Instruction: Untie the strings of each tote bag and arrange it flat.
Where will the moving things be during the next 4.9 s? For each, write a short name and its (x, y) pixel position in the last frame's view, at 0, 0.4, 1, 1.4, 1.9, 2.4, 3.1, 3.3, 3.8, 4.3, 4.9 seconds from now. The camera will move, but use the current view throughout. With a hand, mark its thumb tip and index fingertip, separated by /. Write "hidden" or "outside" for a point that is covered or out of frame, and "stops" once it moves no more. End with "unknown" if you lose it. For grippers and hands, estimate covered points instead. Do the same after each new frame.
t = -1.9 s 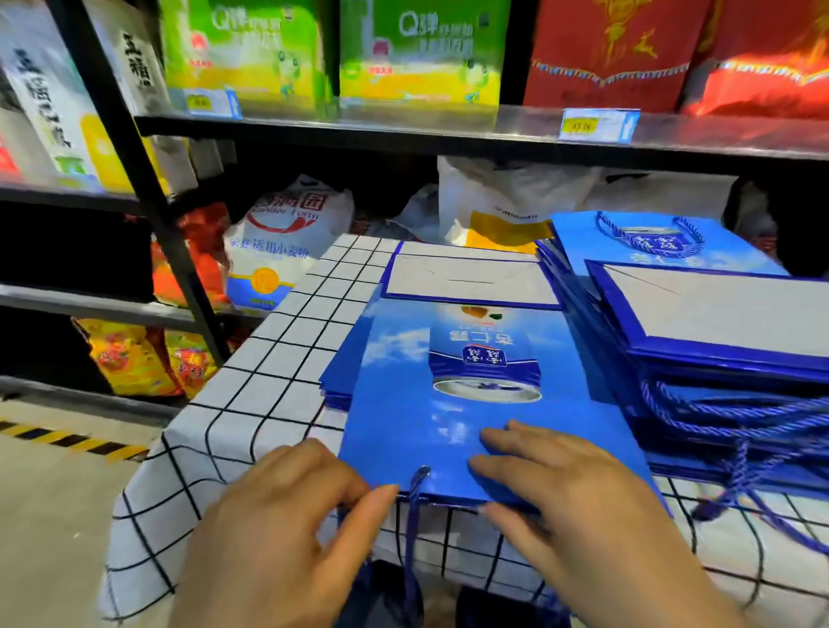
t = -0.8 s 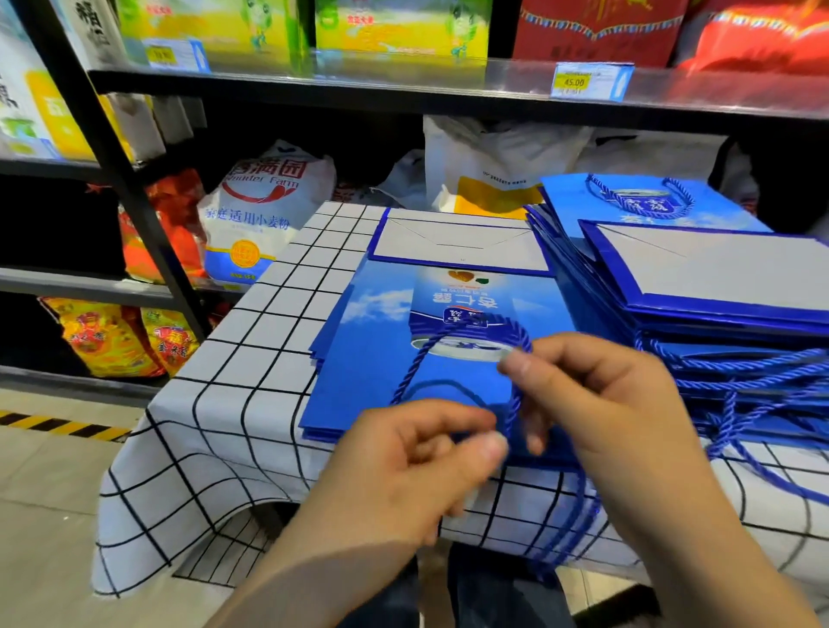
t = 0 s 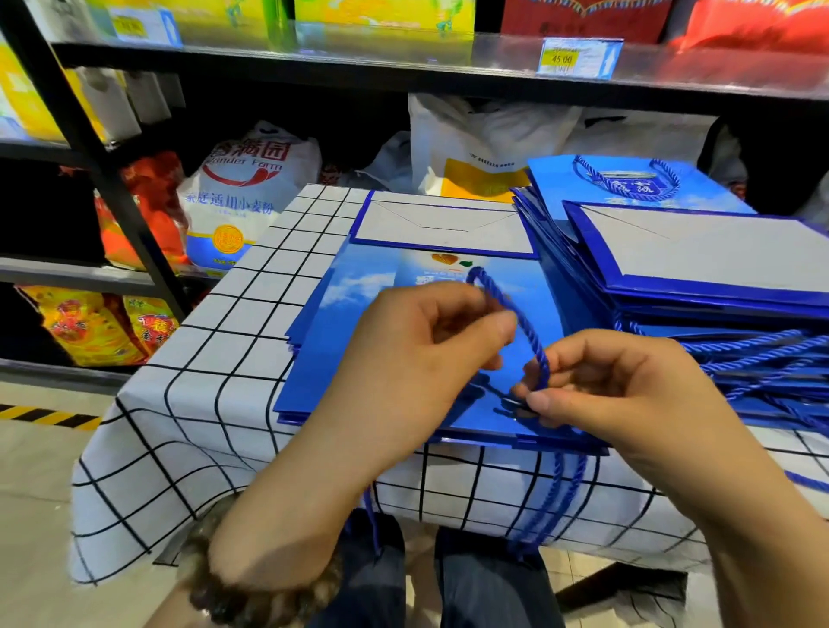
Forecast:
blue paper tote bag with rope handles: (438, 298) (442, 305) (443, 303) (441, 303) (440, 301) (443, 304) (441, 300) (441, 294) (345, 111) (418, 285) (416, 284)
left hand: (520, 313)/(523, 321) (476, 435)/(473, 413) (477, 420)/(471, 407) (450, 390)/(477, 391) (504, 400)/(482, 413) (489, 419)/(464, 406) (516, 420)/(469, 414) (490, 355)/(457, 377) (240, 166)/(298, 246) (362, 376)/(385, 391) (538, 448)/(538, 453)
right hand: (517, 407)/(517, 392) (525, 393)/(514, 384) (511, 399)/(523, 393) (520, 410)/(492, 376) (517, 394)/(506, 318) (511, 428)/(455, 386) (562, 351)/(564, 338) (571, 357)/(608, 327) (391, 373)/(438, 280) (498, 409)/(498, 385) (476, 347)/(497, 387)

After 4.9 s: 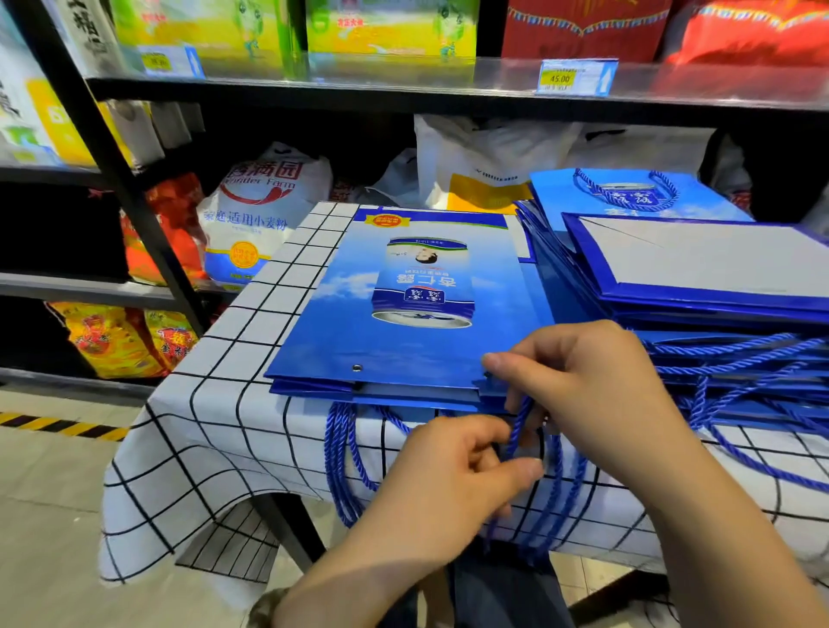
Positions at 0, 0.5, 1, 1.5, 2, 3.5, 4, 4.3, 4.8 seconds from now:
blue paper tote bag with rope handles: (421, 295) (419, 284) (393, 289) (383, 286) (379, 292) (398, 297) (408, 298) (411, 299) (416, 297)
left hand: (538, 448)/(538, 452) (459, 281)/(494, 308) (402, 349)/(412, 374) (330, 301)/(342, 312) (338, 376)/(344, 363) (356, 388)/(343, 405) (394, 347)/(386, 329) (366, 316)/(362, 316) (332, 311)/(301, 332)
right hand: (477, 352)/(497, 390) (443, 447)/(462, 460) (406, 294)/(403, 315) (345, 341)/(340, 329) (344, 348)/(352, 355) (379, 362)/(361, 357) (397, 390)/(400, 390) (387, 403)/(402, 406) (506, 330)/(525, 330)

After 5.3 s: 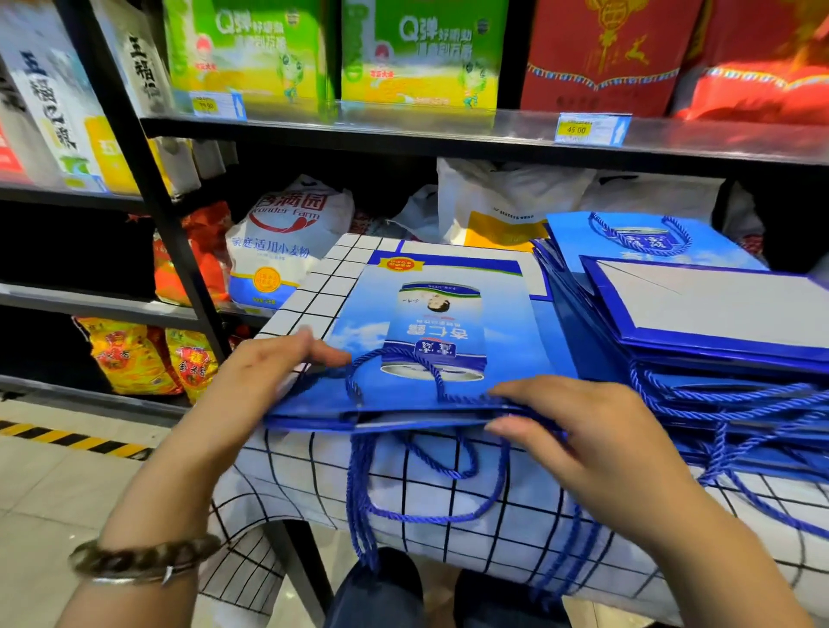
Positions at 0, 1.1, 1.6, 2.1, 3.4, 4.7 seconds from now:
blue paper tote bag with rope handles: (434, 339) (621, 200) (683, 278) (670, 283) (664, 274) (664, 274)
blue paper tote bag with rope handles: (547, 317) (547, 317) (547, 317) (547, 317) (483, 322) (466, 376)
left hand: (338, 319)/(351, 361) (544, 123)/outside (635, 255)/(594, 220) (718, 313)/(674, 282) (464, 412)/(453, 401) (482, 391)/(479, 417)
right hand: (483, 419)/(474, 394) (735, 160)/(743, 98) (741, 260)/(771, 270) (681, 289)/(677, 269) (576, 377)/(590, 388) (482, 492)/(483, 503)

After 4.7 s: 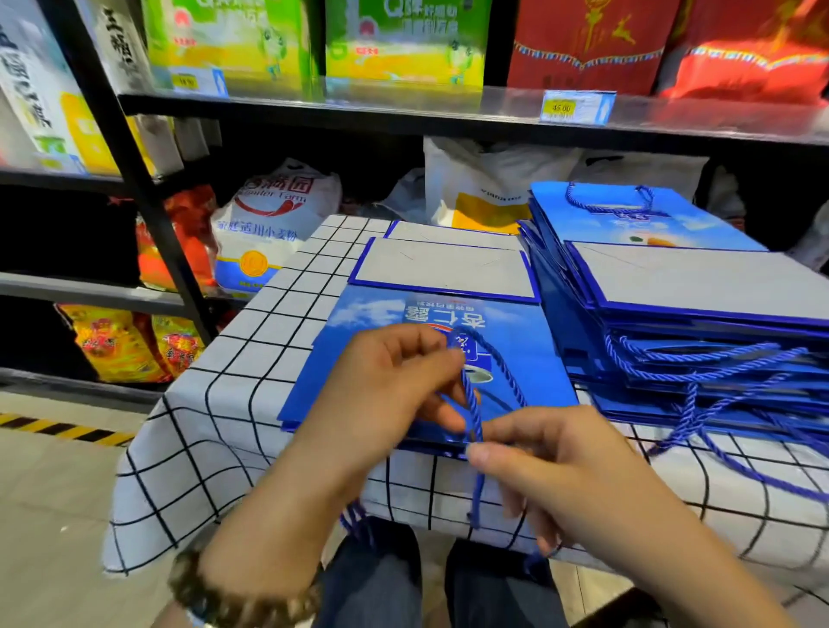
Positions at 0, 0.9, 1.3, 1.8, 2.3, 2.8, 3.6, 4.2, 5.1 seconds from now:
blue paper tote bag with rope handles: (440, 324) (437, 326) (440, 325) (443, 330) (440, 328) (440, 327) (442, 338) (443, 344) (464, 187)
left hand: (462, 351)/(458, 374) (365, 339)/(362, 347) (375, 358)/(363, 350) (334, 406)/(326, 405) (329, 386)/(320, 389) (357, 389)/(343, 397) (336, 355)/(323, 374) (373, 358)/(360, 360) (476, 355)/(457, 251)
right hand: (460, 444)/(461, 457) (341, 380)/(343, 389) (362, 372)/(372, 361) (349, 373)/(363, 389) (354, 372)/(366, 401) (372, 384)/(351, 386) (386, 422)/(384, 415) (343, 485)/(377, 436) (565, 239)/(570, 213)

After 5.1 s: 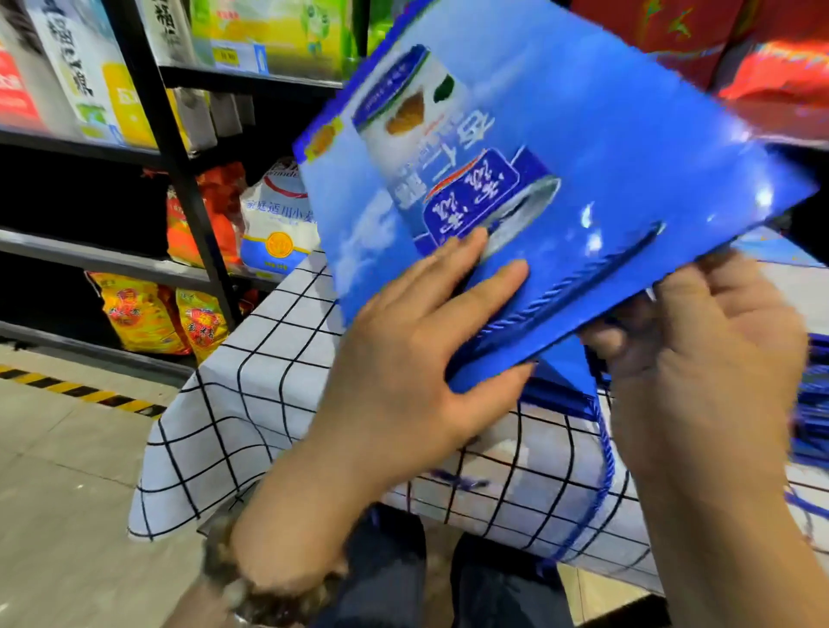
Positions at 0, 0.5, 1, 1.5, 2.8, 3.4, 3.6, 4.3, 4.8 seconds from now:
blue paper tote bag with rope handles: (518, 181) (450, 317) (461, 325) (469, 327) (462, 318) (465, 312) (463, 312) (472, 322) (471, 336)
left hand: (526, 357)/(511, 248) (440, 428)/(463, 352) (425, 412)/(389, 419) (434, 289)/(419, 313) (392, 418)/(379, 408) (351, 370)/(378, 380) (390, 361)/(360, 388) (357, 418)/(349, 422) (373, 391)/(326, 445)
right hand: (632, 244)/(643, 216) (507, 422)/(496, 468) (489, 388)/(489, 397) (403, 395)/(420, 397) (392, 380)/(399, 376) (421, 376)/(380, 354) (397, 364)/(358, 332) (378, 373)/(361, 358) (420, 343)/(428, 366)

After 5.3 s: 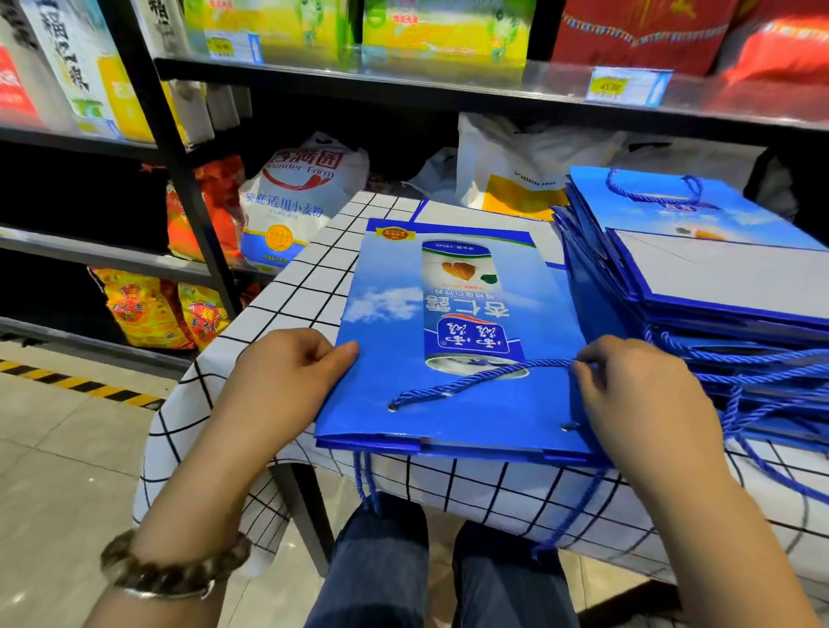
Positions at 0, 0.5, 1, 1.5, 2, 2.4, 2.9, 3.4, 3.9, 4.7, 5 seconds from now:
blue paper tote bag with rope handles: (466, 330) (409, 322) (456, 92) (704, 57) (740, 232) (734, 236) (690, 267) (708, 260) (714, 242) stops
blue paper tote bag with rope handles: hidden (492, 266) (492, 266) (492, 266) (492, 266) (492, 266) (492, 266) (492, 266) (474, 307) (444, 341) (450, 348)
left hand: (353, 330)/(334, 372) (228, 290)/(255, 325) (320, 229)/(322, 192) outside (682, 215)/(670, 187) (715, 238)/(686, 234) (721, 300)/(681, 271) (640, 274)/(655, 241) (527, 388)/(491, 314) (387, 434)/(376, 463) (451, 389)/(462, 403)
right hand: (580, 353)/(584, 351) (560, 364)/(542, 313) (758, 24)/(707, 125) outside (816, 247)/(827, 249) (758, 228)/(784, 188) unknown

